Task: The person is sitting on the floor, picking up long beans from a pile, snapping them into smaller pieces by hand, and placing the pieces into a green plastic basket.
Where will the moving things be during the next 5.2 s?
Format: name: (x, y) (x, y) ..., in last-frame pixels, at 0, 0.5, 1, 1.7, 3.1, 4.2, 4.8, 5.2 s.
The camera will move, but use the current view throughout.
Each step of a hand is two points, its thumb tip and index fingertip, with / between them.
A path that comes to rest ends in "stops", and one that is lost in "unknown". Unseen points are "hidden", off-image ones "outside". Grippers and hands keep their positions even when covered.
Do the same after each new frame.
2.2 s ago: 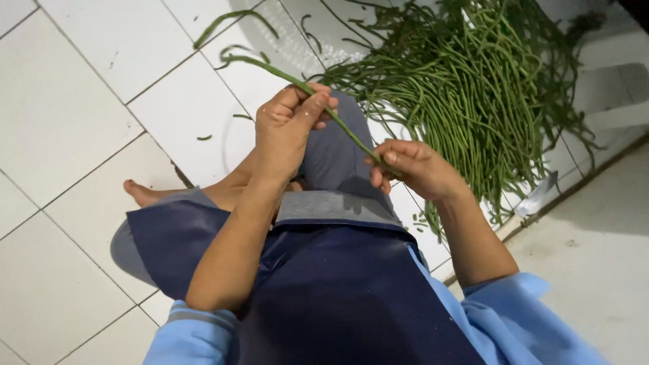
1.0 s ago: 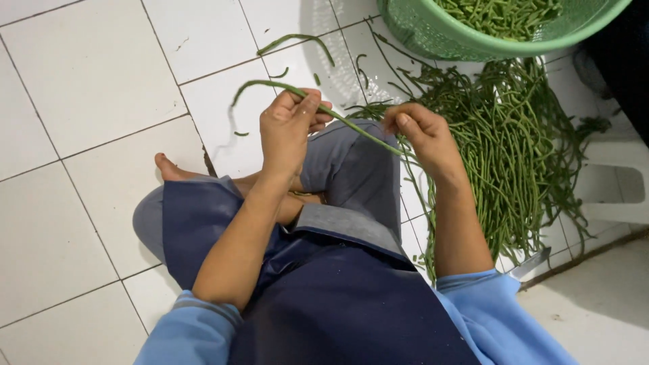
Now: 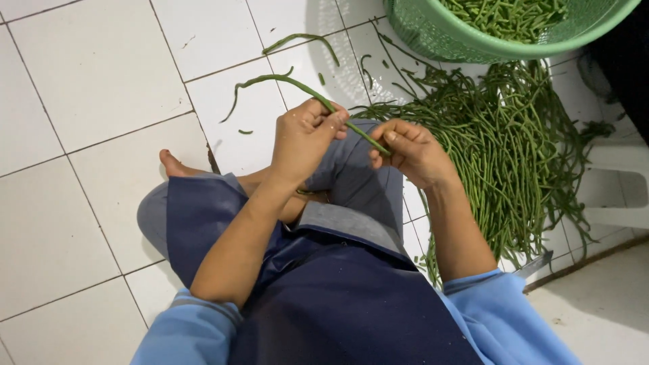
long green bean: (309, 91) (323, 108) (310, 101) (299, 95) (294, 107) (274, 112) (303, 98) (295, 112)
left hand: (343, 113)/(346, 113) (351, 122)/(354, 123) (349, 128)/(351, 129) (337, 111)/(334, 112) (331, 113)/(333, 120) (344, 128)/(348, 131) (338, 125)/(338, 140) (345, 122)/(350, 127)
right hand: (386, 134)/(373, 134) (401, 117)/(393, 125) (355, 150)/(347, 148) (367, 134)/(357, 134) (373, 123)/(363, 125) (340, 159)/(336, 157) (344, 148)/(338, 150) (367, 120)/(360, 126)

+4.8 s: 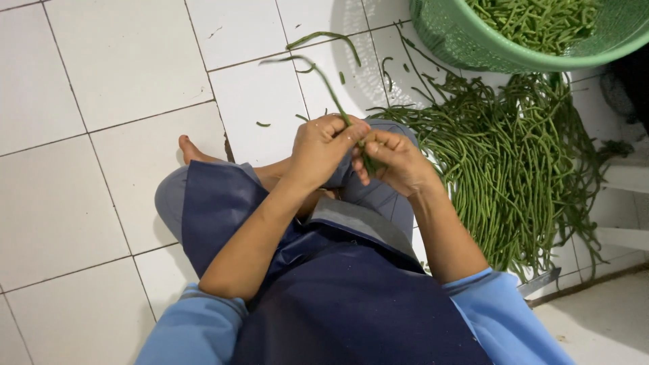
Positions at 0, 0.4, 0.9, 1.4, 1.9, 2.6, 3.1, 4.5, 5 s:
long green bean: (332, 93) (322, 106) (331, 97) (334, 106) (334, 102) (327, 107) (323, 100) (365, 132) (436, 123)
left hand: (366, 121)/(363, 137) (373, 119)/(377, 124) (368, 125)/(373, 137) (370, 116)/(376, 119) (360, 117)/(365, 128) (364, 120)/(370, 124) (339, 102)/(348, 113) (365, 113)/(365, 126) (388, 124)/(390, 126)
right hand: (367, 145)/(360, 147) (392, 120)/(384, 126) (377, 133)/(366, 133) (397, 107)/(386, 116) (361, 142)/(356, 146) (368, 135)/(358, 133) (406, 109)/(398, 110) (386, 126)/(375, 126) (445, 96)/(436, 97)

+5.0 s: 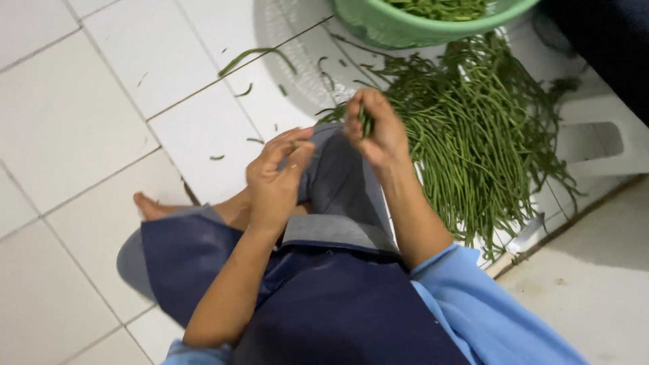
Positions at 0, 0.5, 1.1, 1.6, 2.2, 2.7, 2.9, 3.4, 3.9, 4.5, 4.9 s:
long green bean: hidden hidden hidden hidden hidden hidden hidden hidden (404, 144) (290, 116) (250, 115)
left hand: (308, 143)/(310, 145) (289, 112)/(292, 110) (379, 136)/(376, 115) (378, 134)/(372, 115) (381, 133)/(375, 119) (380, 135)/(374, 122) (380, 135)/(373, 123) (378, 134)/(375, 125) (392, 153)/(396, 142) (306, 141)/(305, 125) (278, 137)/(273, 125)
right hand: (365, 94)/(358, 97) (410, 41)/(437, 14) (450, 206)/(451, 194) (433, 210)/(432, 203) (413, 227)/(411, 227) (431, 222)/(434, 222) (440, 221)/(445, 223) (465, 207)/(467, 208) (390, 208)/(382, 197) (338, 209)/(321, 209) (322, 208)/(315, 210)

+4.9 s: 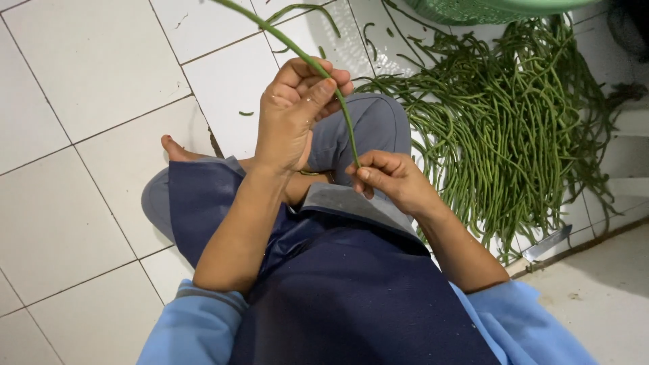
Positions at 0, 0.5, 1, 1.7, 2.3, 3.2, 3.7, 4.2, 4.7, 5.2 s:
long green bean: (304, 58) (281, 85) (256, 62) (258, 73) (237, 123) (260, 75) (235, 103) (299, 97) (301, 86) (285, 81)
left hand: (333, 84)/(329, 70) (281, 81)/(278, 76) (300, 77)/(289, 73) (317, 94)/(313, 88) (311, 114)/(312, 109) (317, 108)/(319, 108) (301, 100)/(311, 104) (312, 97)/(316, 106) (321, 110)/(325, 122) (322, 112)/(328, 123)
right hand: (358, 172)/(349, 173) (465, 93)/(461, 97) (339, 130)/(329, 133) (342, 113)/(333, 121) (400, 72)/(388, 77) (349, 112)/(338, 117) (391, 79)/(379, 93) (344, 125)/(340, 132) (338, 131)/(332, 136) (348, 114)/(335, 120)

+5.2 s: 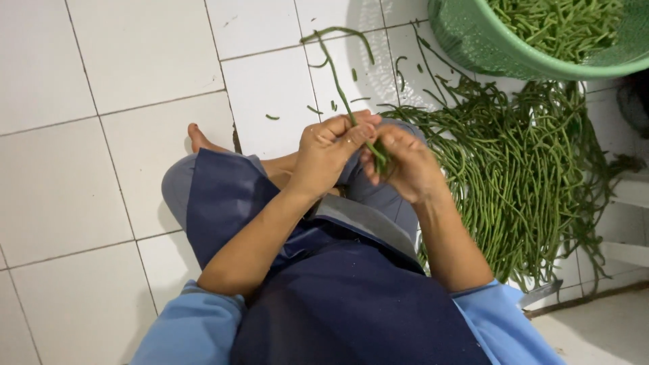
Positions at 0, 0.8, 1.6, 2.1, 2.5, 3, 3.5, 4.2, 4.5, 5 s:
long green bean: (342, 94) (345, 115) (364, 124) (393, 94) hidden hidden hidden hidden hidden hidden
left hand: (375, 128)/(377, 140) (368, 122)/(373, 127) (389, 129)/(395, 132) (409, 102)/(411, 103) (444, 132)/(448, 105) (443, 147)/(439, 135) (452, 144)/(446, 137) (449, 145)/(443, 138) stops
right hand: (389, 134)/(375, 138) (377, 149)/(372, 150) (453, 109)/(444, 113) (647, 124)/(623, 116) (506, 245)/(503, 239) (432, 219)/(435, 205) (437, 244)/(435, 230) (468, 255)/(466, 247) (465, 209)/(483, 195) (429, 214)/(431, 198)

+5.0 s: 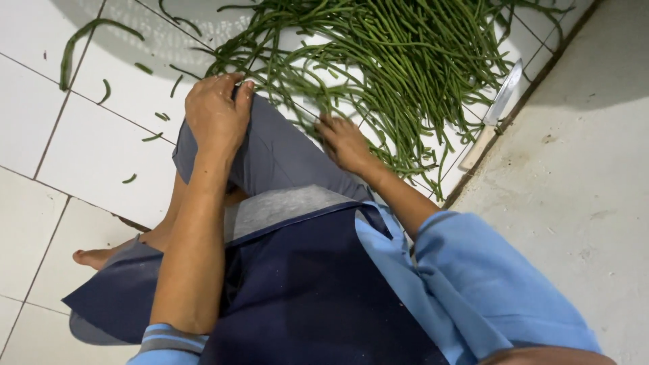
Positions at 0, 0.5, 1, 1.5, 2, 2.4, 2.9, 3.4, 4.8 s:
long green bean: hidden hidden hidden hidden (371, 70) (240, 82) (92, 143) (14, 217) outside
left hand: (251, 82)/(243, 79) (250, 83)/(241, 80) (249, 84)/(241, 80) (248, 85)/(239, 81) (249, 88)/(242, 83) (281, 132)/(284, 124) (103, 150)/(114, 145) (23, 202)/(37, 191) (16, 211)/(29, 203)
right hand: (325, 140)/(314, 123) (356, 101)/(359, 73) (343, 146)/(332, 127) (376, 78)/(378, 77) (375, 77)/(377, 71) (298, 127)/(288, 122) (254, 172)/(241, 172) (239, 43)/(229, 43) (149, 178)/(153, 182)

